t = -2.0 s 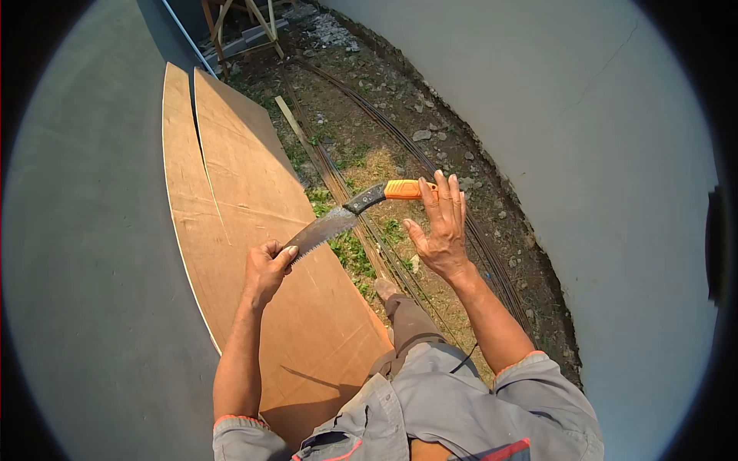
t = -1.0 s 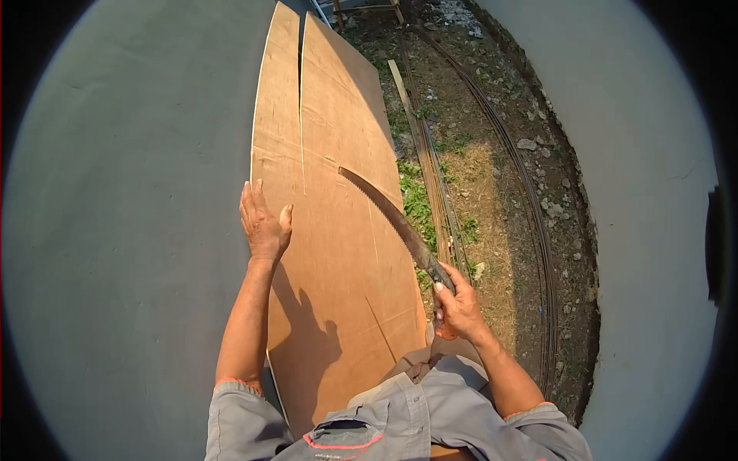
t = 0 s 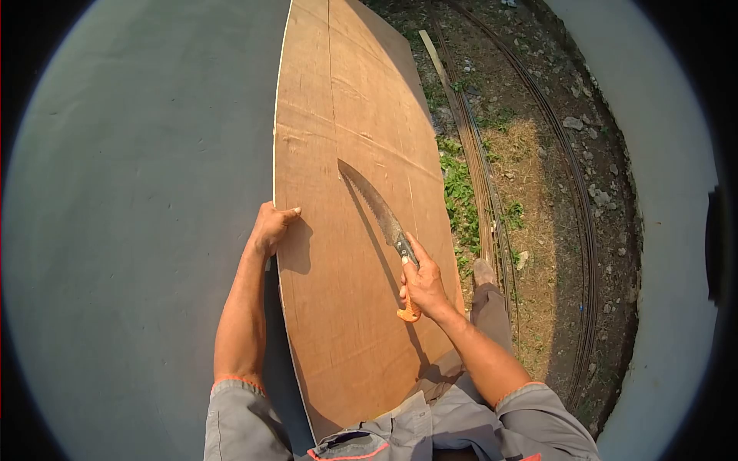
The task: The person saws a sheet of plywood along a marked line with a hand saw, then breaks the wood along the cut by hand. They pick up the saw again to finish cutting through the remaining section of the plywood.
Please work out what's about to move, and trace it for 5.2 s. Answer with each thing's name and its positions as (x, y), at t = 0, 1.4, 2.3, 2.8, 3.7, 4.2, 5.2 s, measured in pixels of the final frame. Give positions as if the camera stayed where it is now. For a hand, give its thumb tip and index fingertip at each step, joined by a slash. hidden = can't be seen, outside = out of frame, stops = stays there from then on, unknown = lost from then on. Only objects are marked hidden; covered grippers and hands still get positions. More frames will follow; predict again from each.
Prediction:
curved hand saw with orange handle: (390, 228) (365, 238) (385, 272) (383, 265) (366, 247) (373, 262) (381, 276)
large plywood sheet: (360, 196) (376, 222) (378, 218) (382, 222) (387, 235) (379, 232) (376, 236)
right hand: (403, 260)/(407, 234) (370, 267)/(378, 240) (395, 308)/(402, 281) (394, 292)/(402, 265) (373, 273)/(380, 247) (378, 292)/(386, 264) (390, 313)/(397, 283)

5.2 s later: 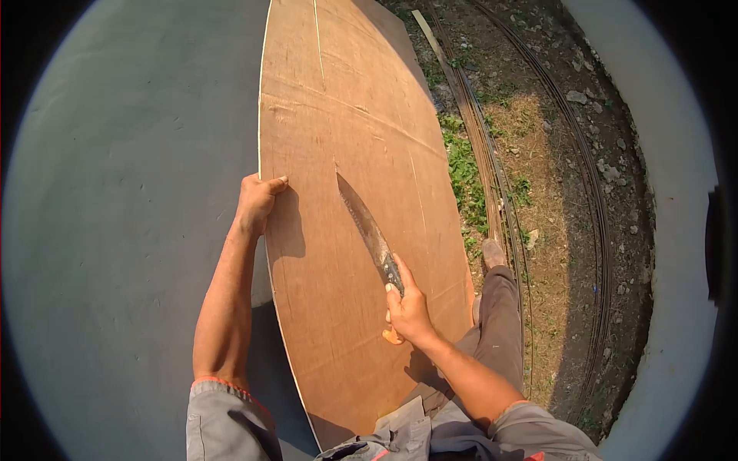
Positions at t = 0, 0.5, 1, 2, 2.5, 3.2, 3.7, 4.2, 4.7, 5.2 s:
curved hand saw with orange handle: (382, 254) (372, 240) (380, 265) (419, 260) (423, 256) (428, 256) (418, 270) (371, 233) (372, 252) (382, 283)
large plywood sheet: (362, 177) (361, 178) (355, 184) (345, 300) (352, 310) (362, 218) (366, 214) (362, 207) (374, 213) (373, 216)
left hand: (285, 177)/(285, 178) (282, 178)/(283, 179) (285, 180)/(285, 180) (303, 249)/(304, 242) (302, 254)/(305, 253) (308, 255)/(306, 246) (308, 254)/(302, 243) (296, 258)/(293, 249) stops
right hand: (393, 296)/(400, 262) (381, 278)/(387, 248) (388, 301)/(397, 269) (437, 300)/(437, 284) (443, 295)/(445, 289) (446, 287)/(443, 272) (431, 308)/(435, 275) (380, 260)/(387, 228) (382, 288)/(390, 257) (390, 317)/(401, 288)

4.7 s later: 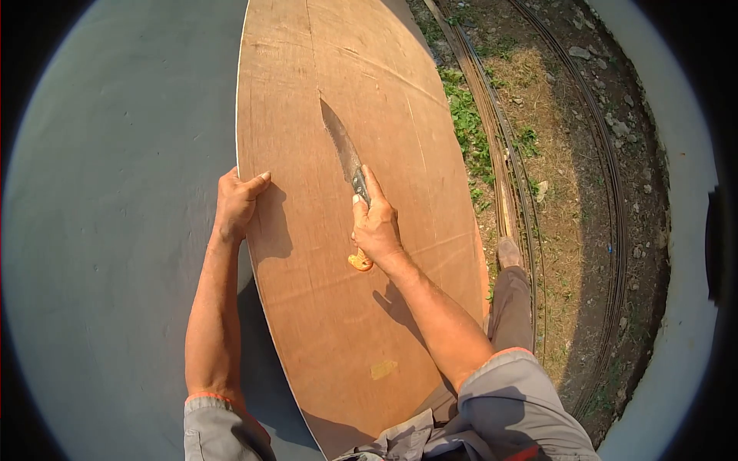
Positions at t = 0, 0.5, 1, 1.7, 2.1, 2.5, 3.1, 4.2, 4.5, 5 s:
curved hand saw with orange handle: (353, 171) (365, 204) (387, 237) (383, 232) (382, 235) (383, 245) (371, 226) (403, 289) (377, 262) (407, 298)
large plywood sheet: (352, 127) (350, 129) (349, 130) (353, 128) (352, 129) (354, 131) (359, 133) (356, 146) stops
right hand: (364, 210)/(374, 178) (375, 245)/(387, 211) (392, 280)/(404, 246) (388, 265)/(396, 229) (388, 270)/(396, 234) (391, 272)/(399, 237) (380, 262)/(387, 227) (410, 331)/(420, 296) (393, 303)/(400, 269) (414, 335)/(421, 303)

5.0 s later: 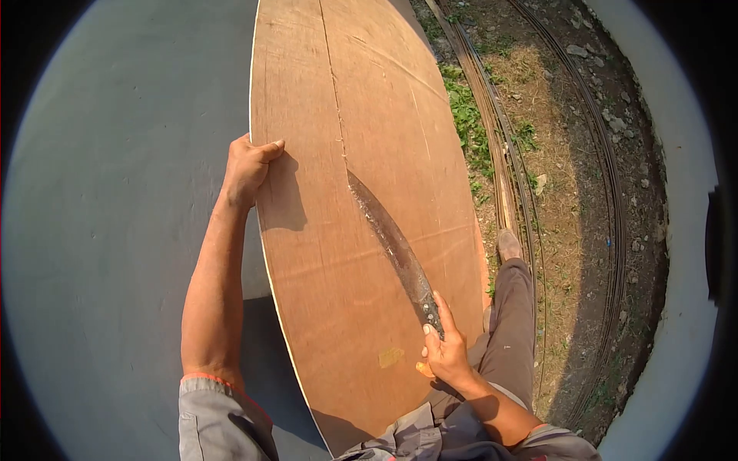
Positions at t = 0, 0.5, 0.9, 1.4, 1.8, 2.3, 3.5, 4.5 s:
curved hand saw with orange handle: (413, 277) (394, 260) (412, 285) (429, 278) (428, 272) (408, 206) (413, 214) (362, 188)
large plywood sheet: (362, 124) (363, 126) (366, 120) (359, 123) (360, 113) (342, 108) (353, 188) (361, 137)
left hand: (281, 146)/(277, 144) (281, 146)/(279, 142) (282, 143)/(280, 141) (283, 220)/(279, 221) (287, 225)/(290, 235) (272, 140)/(271, 155) (276, 172)/(271, 184) (285, 198)/(280, 193)
right hand: (420, 315)/(428, 281) (400, 299)/(410, 262) (428, 333)/(436, 300) (447, 324)/(452, 289) (448, 317)/(453, 281) (424, 259)/(433, 222) (431, 252)/(433, 217) (373, 228)/(382, 195)

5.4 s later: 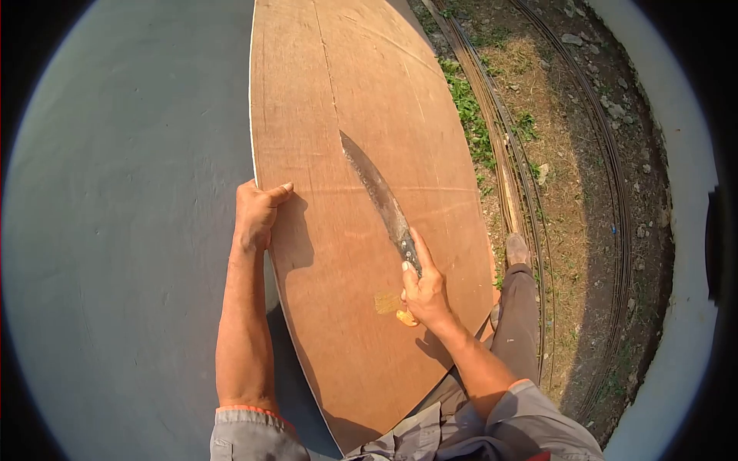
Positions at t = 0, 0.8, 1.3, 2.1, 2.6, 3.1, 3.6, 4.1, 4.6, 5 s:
curved hand saw with orange handle: (394, 224) (387, 226) (410, 259) (409, 268) (411, 270) (388, 242) (379, 239) (424, 295) (400, 267) (410, 289)
large plywood sheet: (363, 118) (364, 123) (364, 127) (368, 129) (369, 130) (370, 128) (369, 135) (381, 140) (376, 154) (374, 160)
left hand: (290, 183)/(287, 181) (292, 186)/(289, 182) (292, 188)/(289, 183) (293, 189)/(290, 184) (292, 187)/(290, 182) (291, 187)/(288, 182) (290, 187)/(286, 185) (293, 209)/(292, 212) (312, 270)/(305, 260) (309, 270)/(302, 258)
right hand: (408, 259)/(414, 224) (400, 267)/(406, 235) (417, 301)/(425, 268) (417, 303)/(425, 268) (419, 305)/(426, 271) (402, 278)/(406, 242) (393, 274)/(397, 241) (435, 326)/(441, 294) (409, 289)/(414, 257) (420, 321)/(429, 291)

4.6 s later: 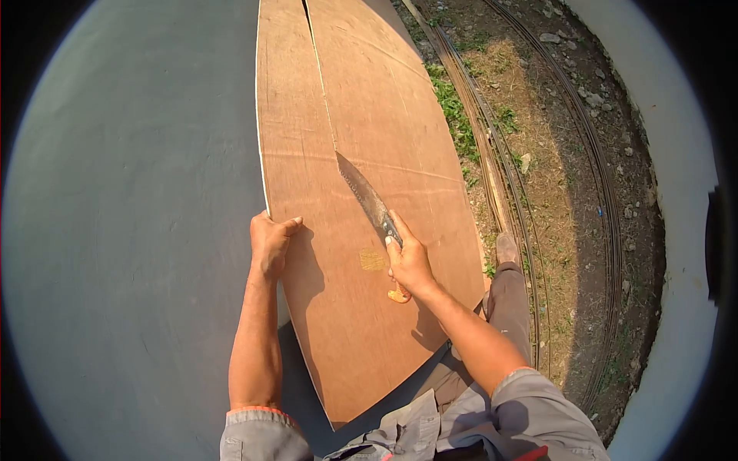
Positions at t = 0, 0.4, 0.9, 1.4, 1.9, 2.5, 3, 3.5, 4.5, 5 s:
curved hand saw with orange handle: (381, 219) (391, 241) (377, 223) (369, 217) (375, 237) (409, 282) (401, 274) (383, 249) (559, 292) (588, 401)
large plywood sheet: (357, 118) (356, 123) (357, 131) (358, 135) (359, 140) (362, 140) (364, 134) (365, 135) (375, 150) (362, 170)
left hand: (300, 218)/(294, 212) (297, 218)/(292, 209) (296, 216)/(291, 210) (296, 214)/(291, 209) (296, 217)/(291, 211) (298, 215)/(293, 209) (297, 213)/(292, 208) (296, 213)/(292, 207) (295, 209)/(292, 206) (314, 260)/(294, 256)
right hand: (389, 239)/(393, 211) (403, 273)/(409, 243) (387, 254)/(392, 224) (384, 251)/(388, 223) (387, 274)/(393, 244) (418, 318)/(424, 287) (410, 303)/(416, 274) (392, 276)/(398, 244) (560, 350)/(575, 327) (585, 408)/(590, 408)

